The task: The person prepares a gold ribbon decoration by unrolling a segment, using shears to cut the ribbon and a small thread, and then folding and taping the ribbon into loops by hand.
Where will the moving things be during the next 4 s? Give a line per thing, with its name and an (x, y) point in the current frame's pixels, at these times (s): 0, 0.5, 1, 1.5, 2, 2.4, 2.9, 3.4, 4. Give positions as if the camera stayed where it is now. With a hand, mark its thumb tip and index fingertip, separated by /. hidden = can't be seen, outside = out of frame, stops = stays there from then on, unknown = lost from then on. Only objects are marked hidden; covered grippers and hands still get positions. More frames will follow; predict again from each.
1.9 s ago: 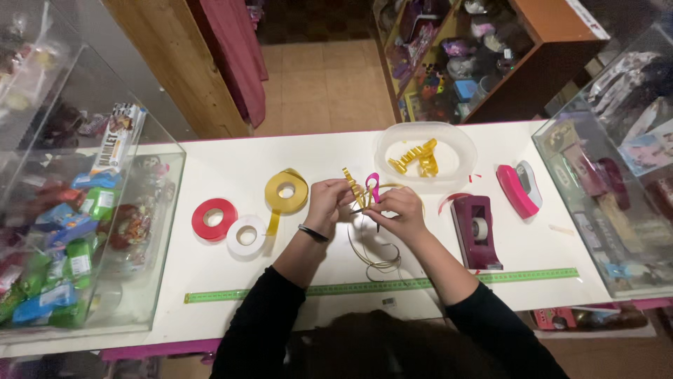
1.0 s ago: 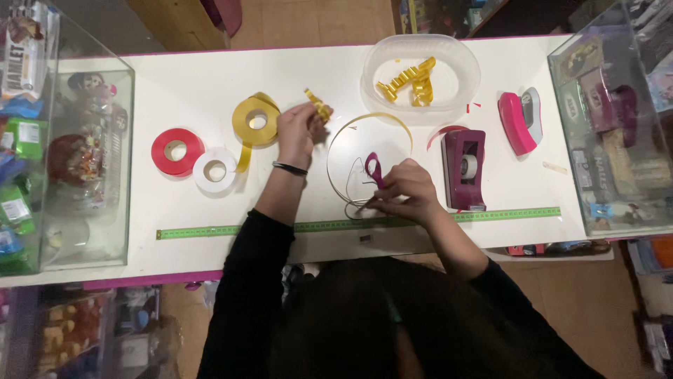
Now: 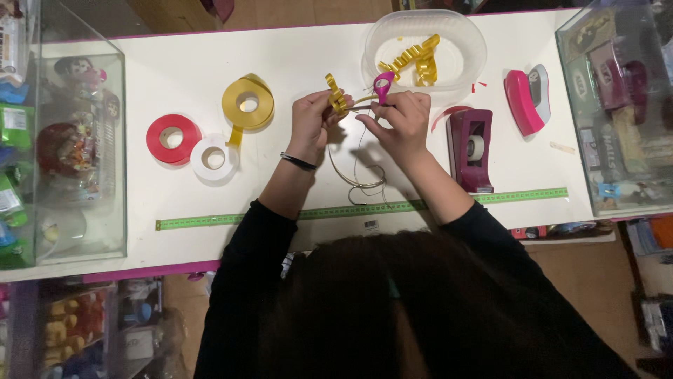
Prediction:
pink and purple scissors: (381, 101) (372, 105) (375, 121) (385, 142) (391, 124) (382, 108) (368, 108) (370, 114) (382, 137)
curled gold ribbon piece: (336, 95) (348, 101) (347, 106) (346, 108) (333, 94) (338, 100) (345, 105) (345, 106) (346, 111)
left hand: (337, 91)/(341, 91) (346, 97)/(348, 97) (346, 96)/(347, 96) (343, 97)/(345, 94) (331, 91)/(334, 87) (336, 95)/(340, 92) (345, 98)/(347, 95) stops
right hand: (361, 110)/(373, 111) (353, 116)/(365, 116) (356, 130)/(367, 128) (368, 153)/(378, 148) (372, 138)/(381, 133) (366, 115)/(374, 116) (361, 110)/(367, 120) (353, 123)/(363, 121) (367, 150)/(375, 145)

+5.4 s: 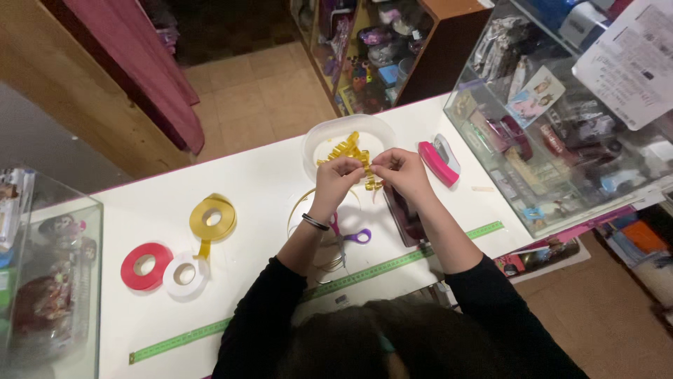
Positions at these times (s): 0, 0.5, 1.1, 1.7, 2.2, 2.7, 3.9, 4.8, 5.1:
curled gold ribbon piece: (370, 176) (373, 150) stops
long gold ribbon strip: (292, 213) (292, 213) (292, 213) (292, 198) (314, 199) (299, 215) (293, 190) (289, 194) (286, 193)
left hand: (368, 170)/(364, 162) (326, 175)/(326, 168) (231, 228)/(227, 221) (288, 207)/(285, 209) (300, 233)/(296, 228) (259, 286)/(257, 271) (263, 251)/(258, 260) (257, 238)/(246, 234) (226, 230)/(197, 231)
right hand: (372, 170)/(373, 159) (379, 141)/(379, 136) (357, 219)/(354, 211) (318, 217)/(315, 213) (335, 150)/(333, 148) (340, 135)/(346, 137) (348, 143)/(345, 142) (356, 147)/(351, 149) (360, 150)/(355, 152)

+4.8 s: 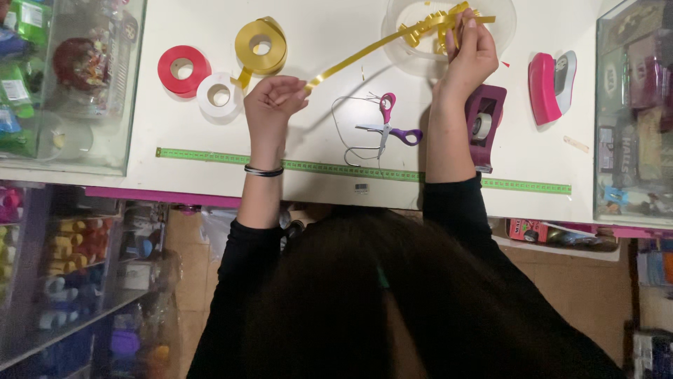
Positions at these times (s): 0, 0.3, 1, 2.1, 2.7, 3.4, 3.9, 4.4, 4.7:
long gold ribbon strip: (363, 53) (360, 48) (410, 68) (350, 163) (345, 128) (336, 135) (363, 126) stops
left hand: (306, 93)/(296, 82) (277, 68)/(244, 53) (215, 64)/(252, 55) (375, 38)/(383, 37) (373, 41)/(382, 38) (360, 50)/(358, 41) (385, 80)/(378, 61) (368, 55)/(374, 56) (367, 54)/(371, 62)
right hand: (472, 22)/(463, 23) (475, 29)/(466, 30) (450, 32)/(446, 28) (384, 60)/(386, 54) (374, 78)/(375, 69) (376, 75)/(378, 64) (389, 44)/(412, 52) (380, 47)/(403, 62) (374, 51)/(393, 71)

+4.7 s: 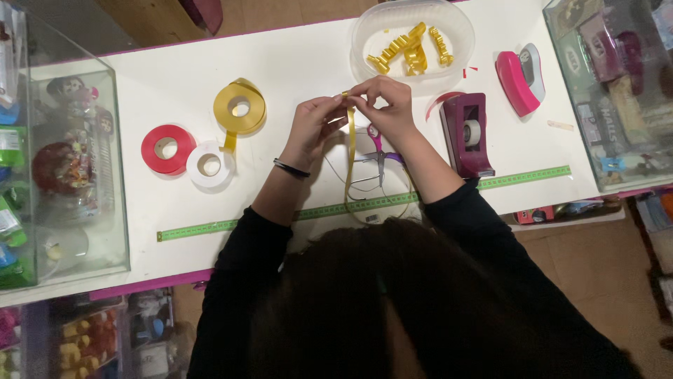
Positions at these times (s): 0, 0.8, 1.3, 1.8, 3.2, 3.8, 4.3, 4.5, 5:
left hand: (341, 96)/(345, 101) (338, 104)/(340, 107) (341, 107)/(344, 106) (344, 105)/(345, 106) (342, 107)/(341, 99) (341, 106)/(342, 103) (335, 103)/(337, 101) (339, 106)/(341, 105) (327, 99)/(328, 97)
right hand: (348, 93)/(370, 108) (350, 94)/(355, 104) (350, 107)/(348, 109) (353, 109)/(349, 108) (352, 105)/(349, 103) (349, 106)/(348, 105) (345, 103)/(343, 105) (347, 105)/(345, 106) (342, 101)/(340, 103)

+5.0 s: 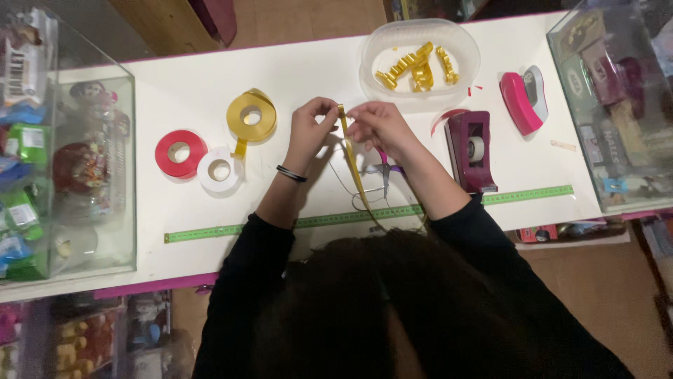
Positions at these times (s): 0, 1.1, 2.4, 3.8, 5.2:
long gold ribbon strip: (353, 166) (345, 127) (348, 120) stops
right hand: (353, 113)/(350, 115) (353, 112)/(365, 97) (354, 110)/(370, 103) (353, 114)/(371, 107) (355, 116)/(374, 110)

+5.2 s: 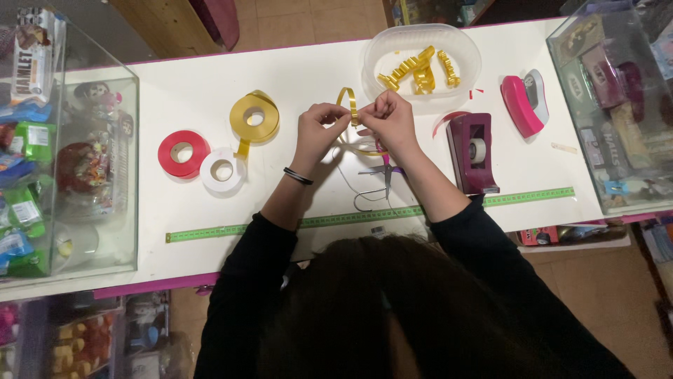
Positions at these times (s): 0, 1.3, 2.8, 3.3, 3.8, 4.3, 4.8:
long gold ribbon strip: (352, 121) (363, 162) (358, 167) stops
right hand: (358, 116)/(377, 111) (352, 117)/(353, 108) (355, 116)/(354, 108) (355, 113)/(352, 112) stops

